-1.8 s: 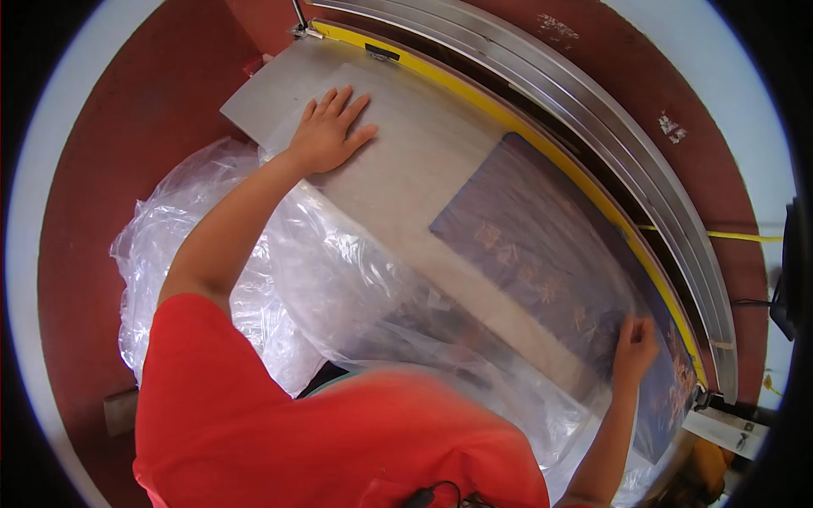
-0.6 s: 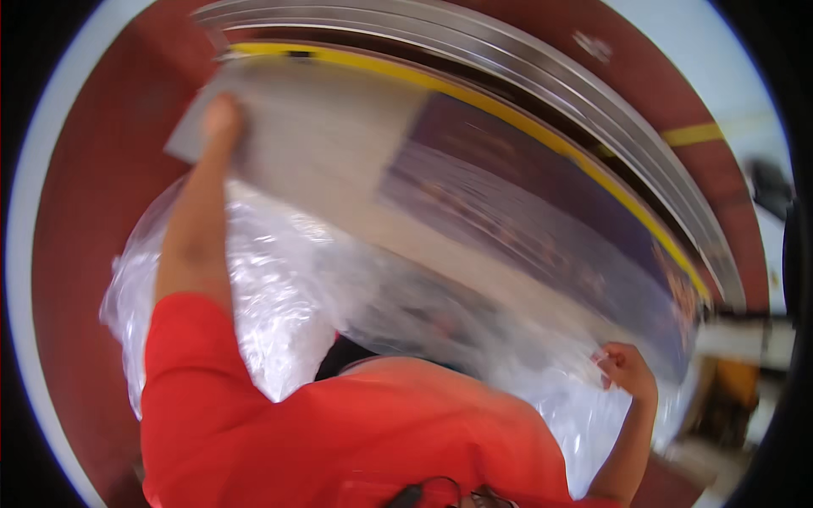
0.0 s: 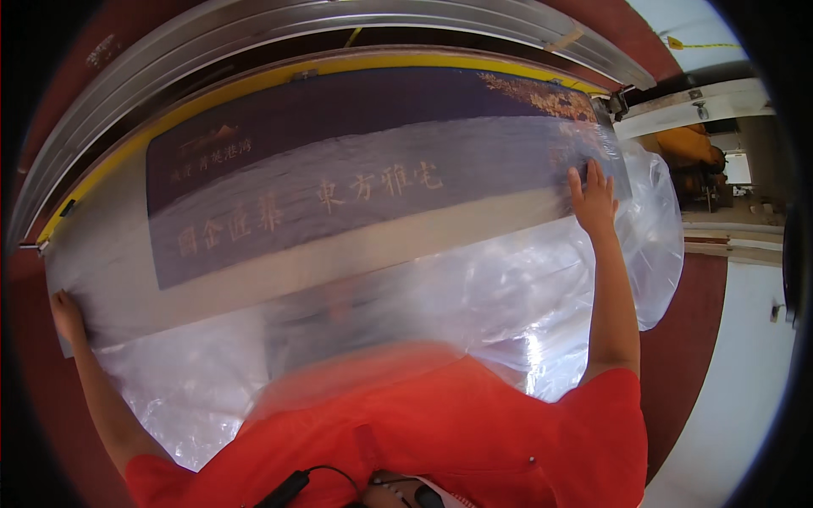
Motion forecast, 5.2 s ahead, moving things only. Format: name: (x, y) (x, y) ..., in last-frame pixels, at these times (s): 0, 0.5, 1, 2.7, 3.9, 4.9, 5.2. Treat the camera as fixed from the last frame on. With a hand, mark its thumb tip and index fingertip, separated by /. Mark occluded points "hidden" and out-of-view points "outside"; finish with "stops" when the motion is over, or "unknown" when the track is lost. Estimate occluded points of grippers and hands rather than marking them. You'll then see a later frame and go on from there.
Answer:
large clear plastic sheet: (362, 260) (367, 263) (357, 227) (366, 235) (383, 221) (220, 312) (207, 342)
left hand: (61, 291)/(61, 295) (39, 338)/(42, 324) (53, 238)/(53, 243) (141, 146)/(141, 144) (49, 252)/(45, 249) (67, 260)/(66, 265) (67, 261)/(64, 263)
right hand: (570, 177)/(595, 165) (526, 125)/(529, 122) (555, 102)/(560, 106) (464, 94)/(463, 97) (605, 136)/(617, 115) (178, 409)/(150, 368) (255, 309)/(257, 308)

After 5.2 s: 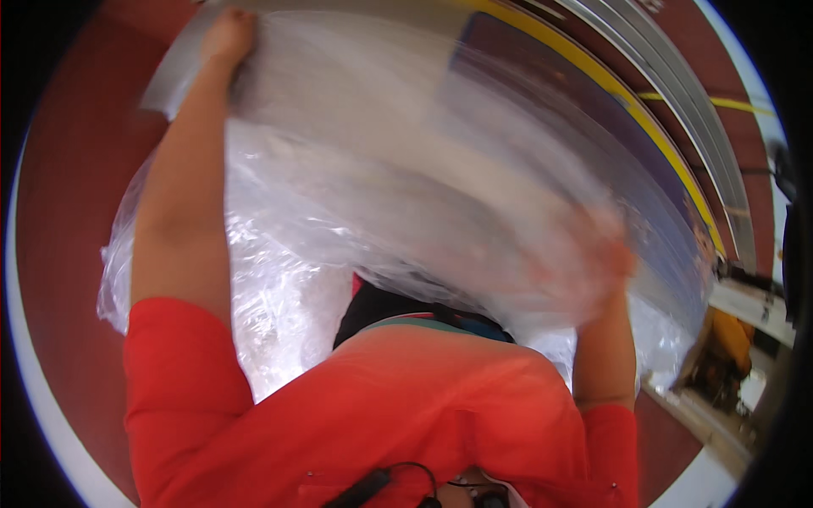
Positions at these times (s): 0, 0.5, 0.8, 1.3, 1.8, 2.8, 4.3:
large clear plastic sheet: (400, 203) (624, 254) (568, 252) (557, 249) (578, 251) (555, 199) (571, 264)
left hand: (249, 12)/(237, 14) (224, 19)/(215, 23) (215, 29)/(207, 34) (187, 47)/(180, 48) (126, 52)/(132, 49) outside (269, 58)/(280, 43)

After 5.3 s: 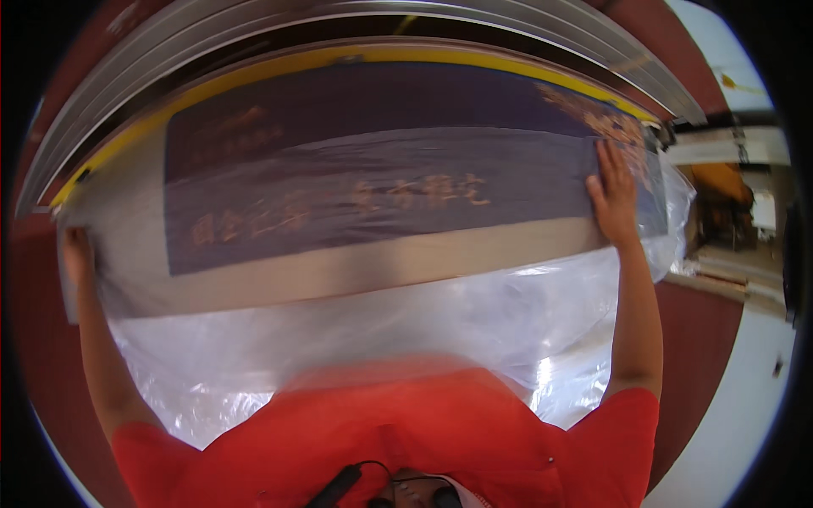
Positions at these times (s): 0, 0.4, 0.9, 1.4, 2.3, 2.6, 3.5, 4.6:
large clear plastic sheet: (375, 267) (269, 297) (224, 315) (387, 282) (402, 255) (391, 243) (364, 212) (415, 291)
left hand: (78, 227)/(77, 228) (86, 212)/(84, 214) (86, 207)/(84, 210) (84, 199)/(81, 203) (70, 232)/(70, 231) (51, 228)/(53, 228) (66, 177)/(70, 175) (222, 102)/(220, 99)
right hand: (605, 179)/(617, 149) (253, 299)/(230, 257) (222, 358)/(253, 366) (653, 291)/(648, 305) (612, 140)/(618, 140) (624, 129)/(622, 134) (630, 102)/(625, 108) (403, 263)/(424, 186)

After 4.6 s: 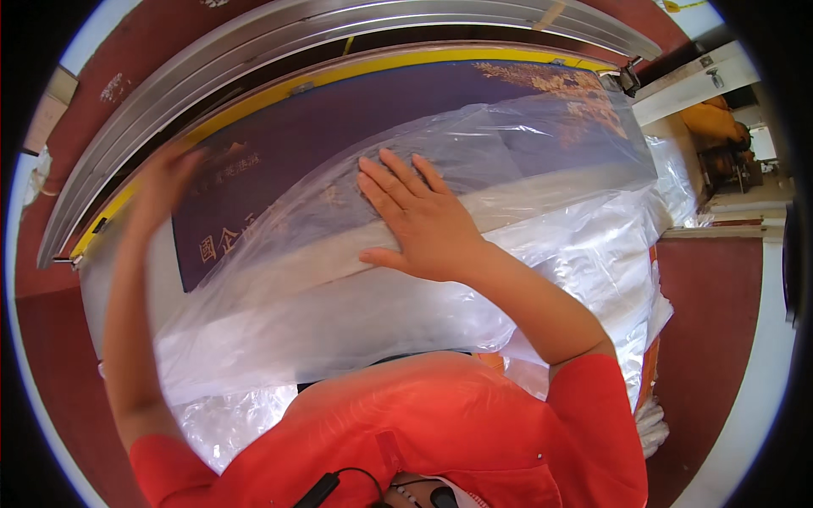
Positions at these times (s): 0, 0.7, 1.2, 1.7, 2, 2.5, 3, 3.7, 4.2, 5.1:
large clear plastic sheet: (387, 273) (459, 253) (380, 267) (415, 227) (407, 235) (296, 288) (216, 354) (194, 346) (312, 276) (360, 265)
left hand: (198, 155)/(196, 153) (479, 106)/(471, 107) (80, 375)/(77, 368) (92, 233)/(88, 233) (96, 285)/(88, 277) (95, 276)/(88, 271) (96, 261)/(105, 261) (96, 262)/(106, 265) (94, 270)/(93, 275) (85, 336)/(90, 329)
right hand: (371, 250)/(371, 178) (450, 243)/(461, 192) (366, 190)/(362, 169) unknown

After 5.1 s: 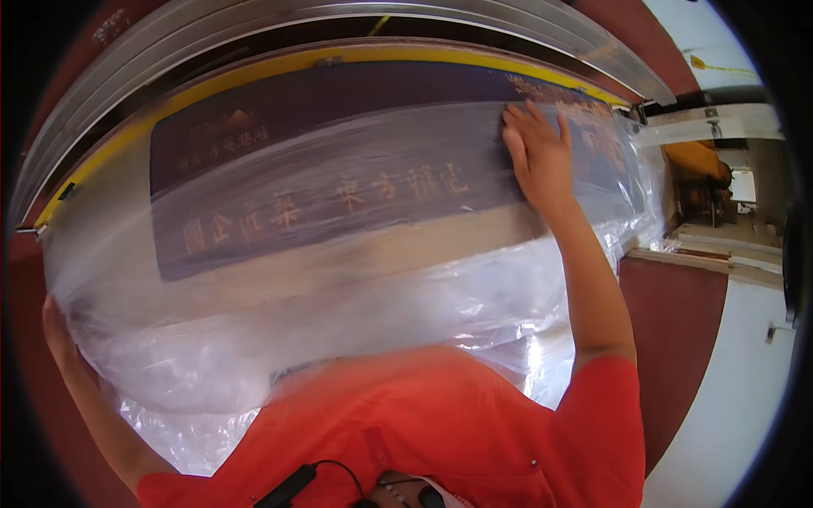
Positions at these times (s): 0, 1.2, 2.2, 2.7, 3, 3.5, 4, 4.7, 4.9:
large clear plastic sheet: (362, 260) (331, 215) (352, 247) (399, 247) (327, 257) (306, 281) (307, 296) (303, 220) (311, 217)
left hand: (49, 302)/(54, 293) (62, 178)/(66, 194) (93, 150)/(92, 148) (184, 210)/(175, 224) (92, 265)/(87, 283) (93, 309)/(90, 319) (73, 325)/(77, 323) (85, 148)/(80, 172) (95, 147)/(85, 160)
right hand: (510, 135)/(513, 116) (570, 73)/(568, 83) (466, 97)/(466, 105) (501, 156)/(520, 127) (433, 165)/(474, 108) (485, 122)/(489, 117) (487, 112)/(500, 114) (493, 46)/(498, 65) (523, 60)/(511, 70)

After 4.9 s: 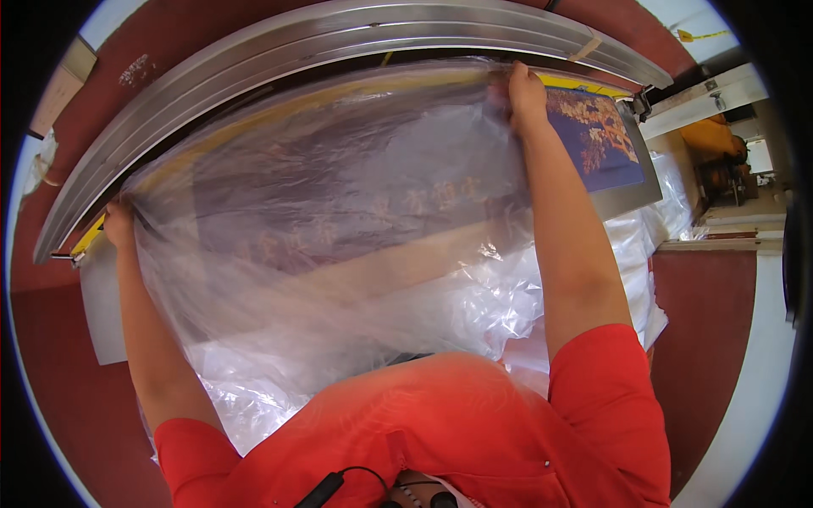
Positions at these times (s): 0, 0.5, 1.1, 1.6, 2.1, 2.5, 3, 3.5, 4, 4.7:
large clear plastic sheet: (343, 241) (343, 239) (327, 336) (320, 386) (407, 334) (394, 272) (298, 322) (422, 240) (521, 205) (480, 248)
left hand: (124, 194)/(115, 206) (116, 205)/(109, 210) (248, 425)/(244, 431) (135, 293)/(143, 266) (96, 299)/(92, 295) (122, 233)/(115, 233) (132, 364)/(121, 318) (147, 266)/(133, 238) (145, 279)/(128, 251) (134, 274)/(121, 248)
right hand: (513, 65)/(505, 77) (505, 61)/(493, 71) (324, 245)/(332, 250) (394, 327)/(418, 322) (719, 211)/(713, 207) (629, 180)/(638, 166) (643, 184)/(645, 169) (626, 198)/(629, 187) (636, 150)/(645, 146) (565, 265)/(576, 254)

